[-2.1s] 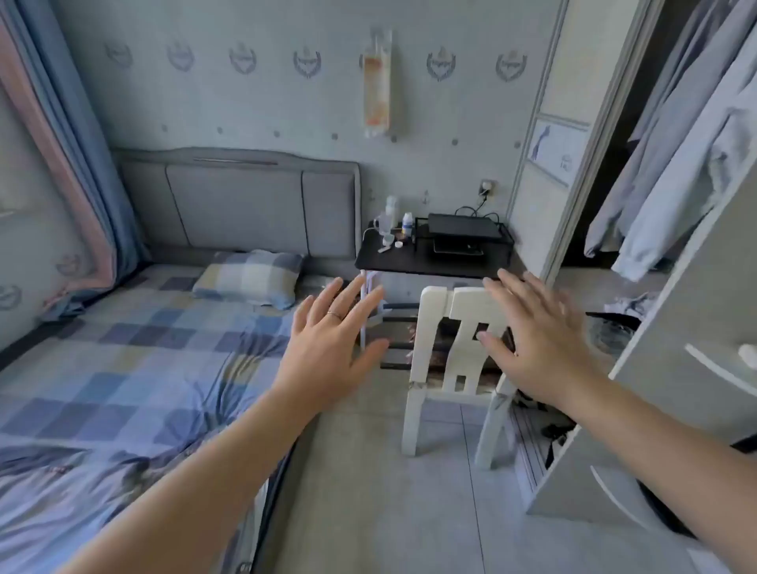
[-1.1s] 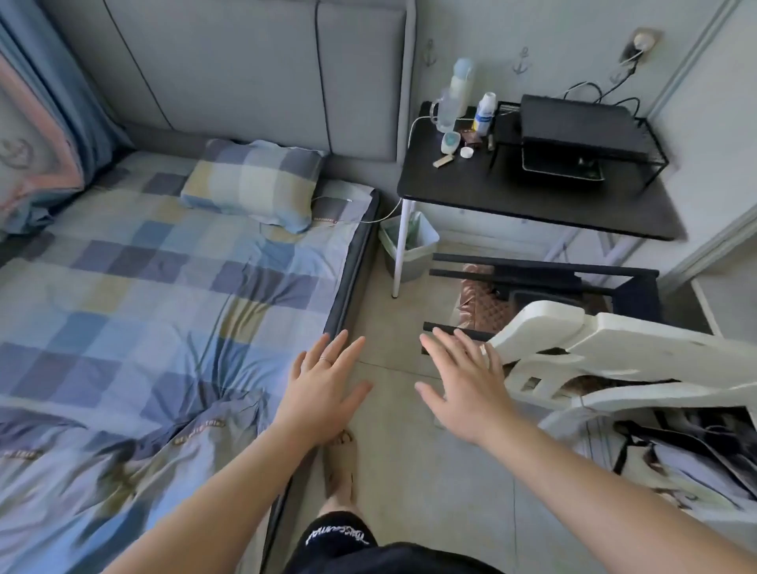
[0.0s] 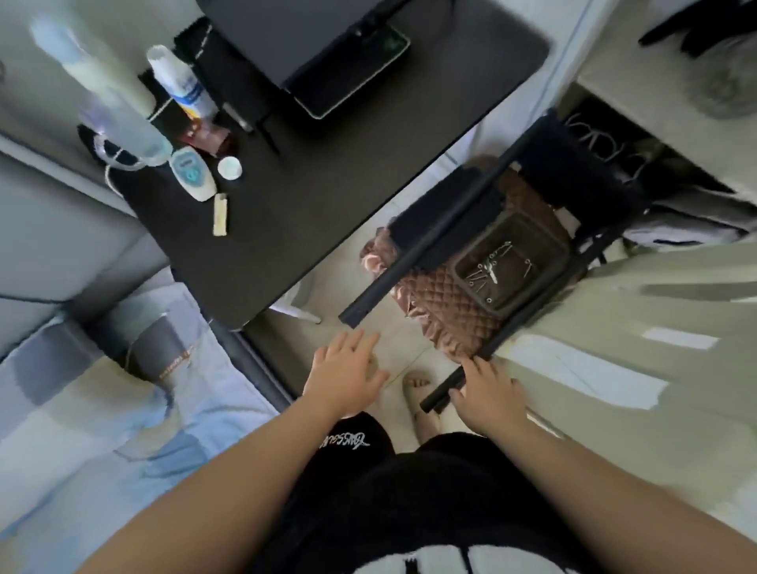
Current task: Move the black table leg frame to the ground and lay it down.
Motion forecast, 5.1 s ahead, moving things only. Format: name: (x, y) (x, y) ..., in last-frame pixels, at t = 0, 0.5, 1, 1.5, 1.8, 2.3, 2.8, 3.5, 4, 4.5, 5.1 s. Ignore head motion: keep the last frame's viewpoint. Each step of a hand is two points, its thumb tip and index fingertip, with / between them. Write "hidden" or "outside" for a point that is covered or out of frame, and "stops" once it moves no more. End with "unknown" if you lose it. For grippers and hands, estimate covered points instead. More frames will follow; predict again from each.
black table leg frame: (520, 237) (520, 237) (513, 235) (525, 213) (566, 167) outside hidden hidden outside outside outside
left hand: (386, 366)/(375, 329) (367, 311)/(348, 281) (384, 305)/(369, 309) (394, 264)/(384, 266) (382, 271)/(365, 275) (398, 203)/(348, 219) outside/(677, 293) unknown
right hand: (450, 384)/(461, 351) (442, 382)/(473, 385) (454, 366)/(450, 376) (470, 330)/(471, 340) (472, 344)/(474, 363) (547, 303)/(534, 358) unknown

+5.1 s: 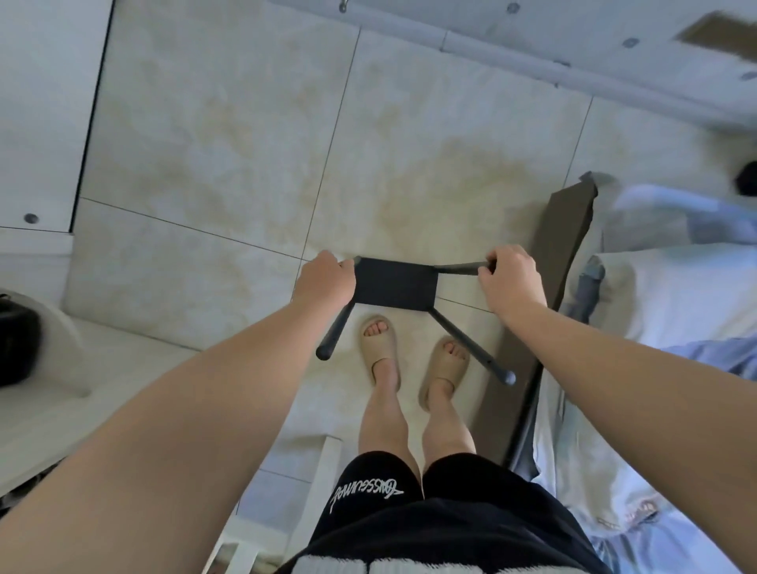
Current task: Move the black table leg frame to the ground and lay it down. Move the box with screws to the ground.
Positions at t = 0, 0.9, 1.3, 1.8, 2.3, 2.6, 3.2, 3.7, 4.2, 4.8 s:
left hand: (340, 261)/(333, 270) (349, 425)/(302, 361) outside outside outside outside outside outside outside outside
right hand: (490, 265)/(491, 266) (438, 395)/(434, 327) outside/(354, 530) outside outside outside outside outside outside outside

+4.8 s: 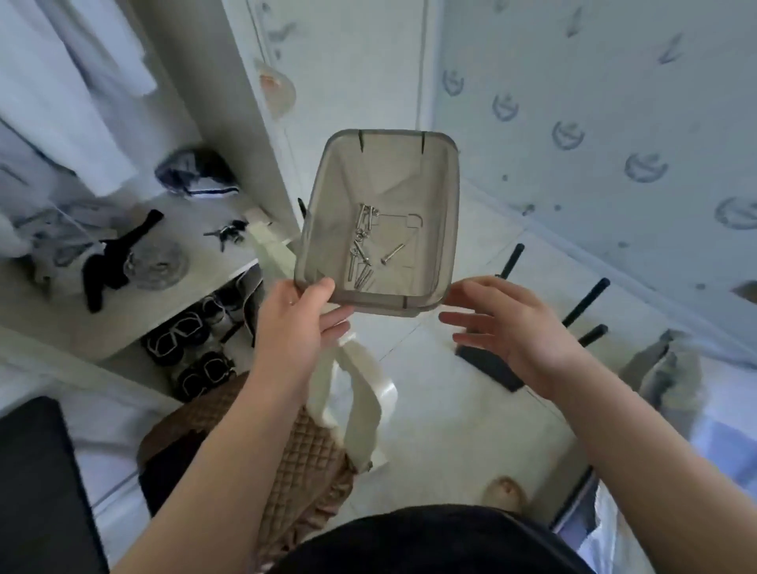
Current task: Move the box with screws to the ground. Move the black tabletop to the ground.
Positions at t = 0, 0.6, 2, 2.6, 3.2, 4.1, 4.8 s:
translucent plastic box with screws: (378, 221) (618, 319) (503, 413) stops
left hand: (328, 279)/(324, 288) (579, 312)/(563, 319) (471, 405)/(474, 401) (499, 403)/(487, 397) (551, 361)/(528, 331) (234, 435)/(199, 403) (246, 550)/(238, 560)
right hand: (465, 285)/(448, 294) (703, 304)/(693, 307) (531, 435)/(529, 431) (537, 412)/(539, 406) (587, 368)/(573, 333) (270, 432)/(230, 393) (258, 536)/(245, 514)

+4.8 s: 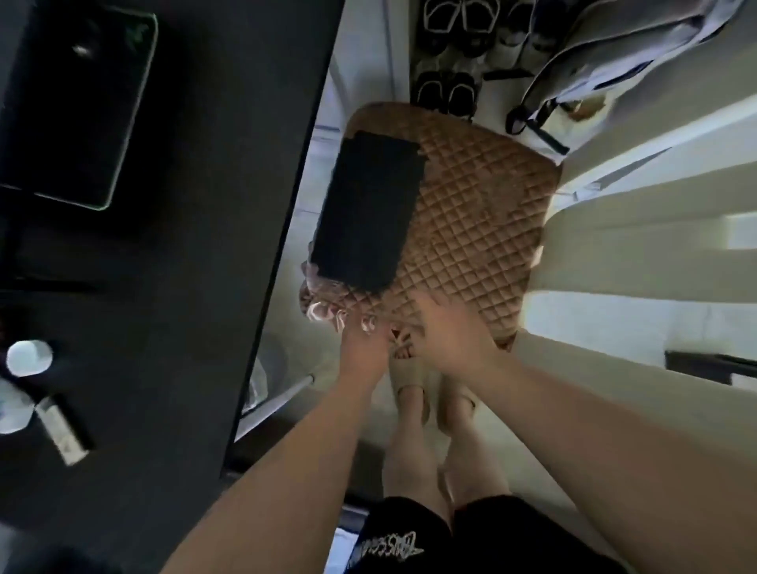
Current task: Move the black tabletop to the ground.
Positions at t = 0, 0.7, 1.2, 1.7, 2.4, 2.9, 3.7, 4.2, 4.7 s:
black notched tabletop panel: (368, 212) (371, 206) (397, 230) (452, 216) hidden hidden outside (713, 421) (630, 358)
left hand: (385, 317)/(369, 309) (345, 265)/(349, 271) (387, 281)/(387, 287) (416, 289)/(423, 300) unknown
right hand: (409, 326)/(411, 290) (382, 271)/(388, 269) (421, 278)/(420, 285) (486, 288)/(484, 293) unknown

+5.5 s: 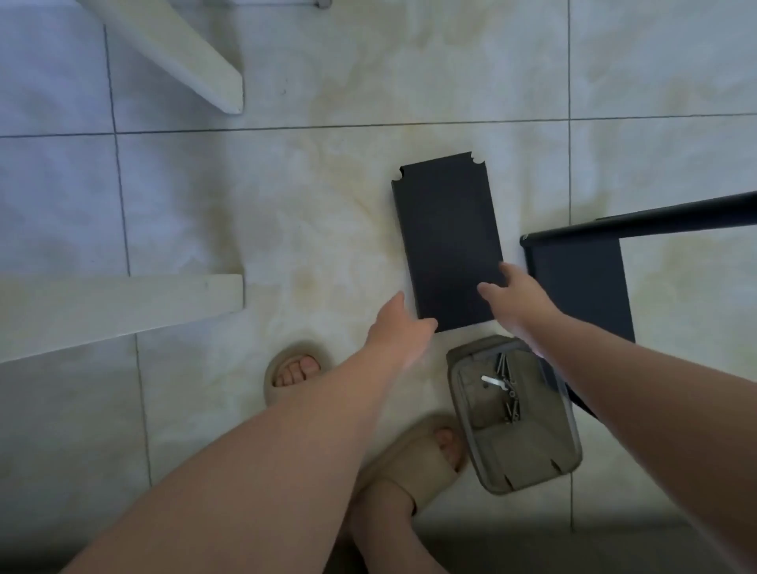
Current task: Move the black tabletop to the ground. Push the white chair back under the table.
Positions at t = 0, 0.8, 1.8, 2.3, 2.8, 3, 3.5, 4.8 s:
white chair with brown cushion: (83, 254) (83, 254) (83, 254) (83, 254) (83, 254) (83, 254) (44, 97) outside

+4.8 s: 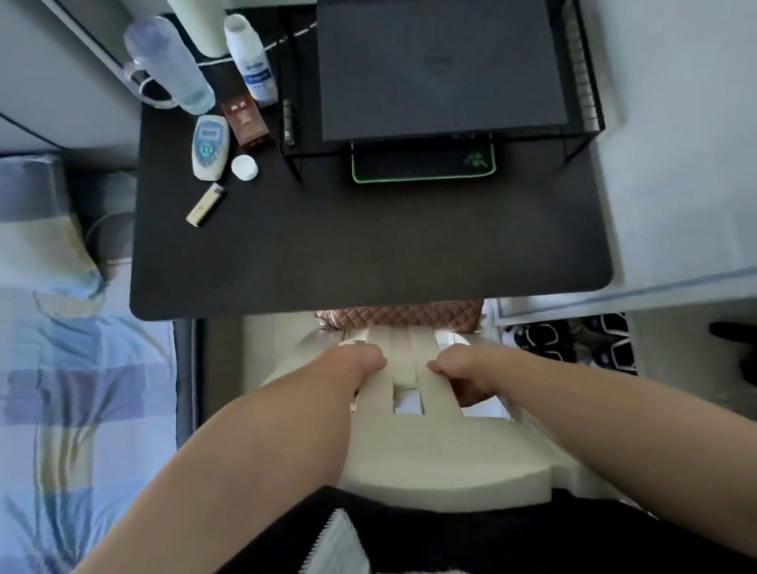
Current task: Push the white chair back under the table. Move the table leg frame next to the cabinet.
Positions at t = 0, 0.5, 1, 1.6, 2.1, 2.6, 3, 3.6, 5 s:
white chair with brown cushion: (406, 355) (419, 351) (435, 348) (431, 332) (431, 332) (431, 332) (431, 332) (431, 332) hidden
right hand: (432, 369)/(430, 382) (438, 328)/(435, 342) (468, 336)/(473, 339) (474, 264)/(467, 248) (451, 229)/(491, 160) (457, 394)/(557, 371) outside outside outside

